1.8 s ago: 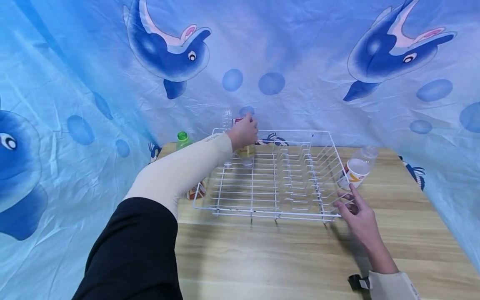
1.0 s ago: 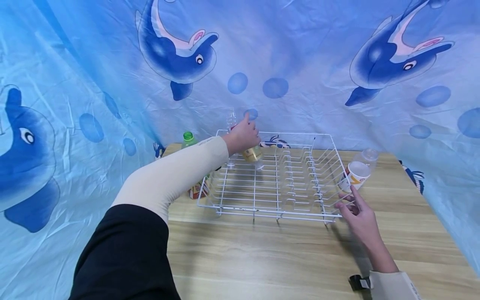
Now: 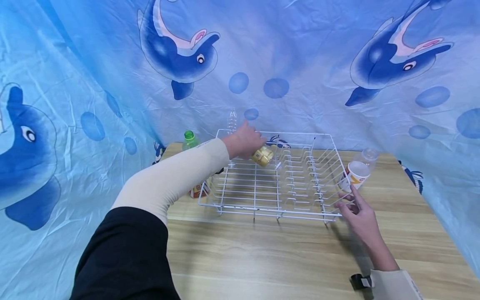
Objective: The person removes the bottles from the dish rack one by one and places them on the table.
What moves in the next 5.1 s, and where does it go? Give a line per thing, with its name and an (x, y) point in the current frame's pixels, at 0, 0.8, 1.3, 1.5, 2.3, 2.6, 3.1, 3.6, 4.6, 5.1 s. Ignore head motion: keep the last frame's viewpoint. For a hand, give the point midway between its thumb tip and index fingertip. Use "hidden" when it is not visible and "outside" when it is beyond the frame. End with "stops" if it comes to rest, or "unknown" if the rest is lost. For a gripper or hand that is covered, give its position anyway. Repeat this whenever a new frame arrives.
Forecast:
tea bottle with yellow and red label: (257, 152) (258, 156) (261, 157) (261, 158) (264, 159) (266, 158) (267, 158) (271, 158) (274, 161) (276, 162)
left hand: (249, 150) (249, 155) (252, 158) (252, 159) (258, 164) (260, 164) (263, 162) (266, 163) (272, 162) (275, 164)
right hand: (344, 195) (344, 195) (346, 193) (347, 191) (340, 180) (340, 178) (337, 175) (334, 174) (323, 173) (319, 172)

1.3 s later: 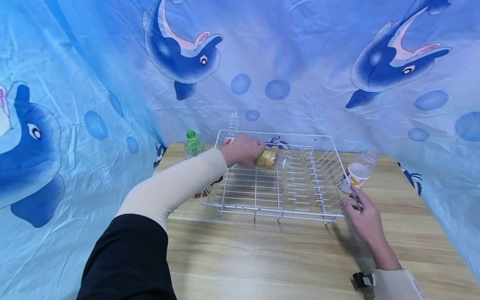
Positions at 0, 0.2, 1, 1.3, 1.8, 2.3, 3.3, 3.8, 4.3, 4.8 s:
tea bottle with yellow and red label: (262, 157) (262, 158) (265, 159) (267, 159) (269, 158) (272, 158) (275, 161) (277, 162) (279, 164) (287, 169)
left hand: (254, 158) (253, 159) (259, 164) (261, 164) (264, 162) (267, 163) (273, 162) (276, 164) (278, 166) (284, 172)
right hand: (346, 193) (347, 191) (340, 181) (340, 179) (337, 175) (334, 174) (323, 173) (319, 172) (312, 173) (306, 175)

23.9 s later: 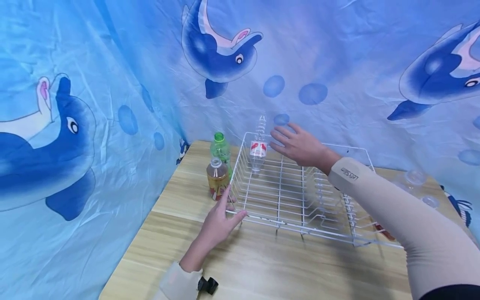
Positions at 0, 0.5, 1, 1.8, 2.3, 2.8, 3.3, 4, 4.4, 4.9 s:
clear water bottle with red and white label: (259, 147) (259, 147) (259, 147) (257, 146) (257, 146) (257, 146) (258, 145) (268, 143) (279, 142) (296, 142)
right hand: (277, 148) (270, 150) (264, 150) (257, 147) (256, 146) (255, 146) (255, 146) (264, 141) (274, 141) (289, 138)

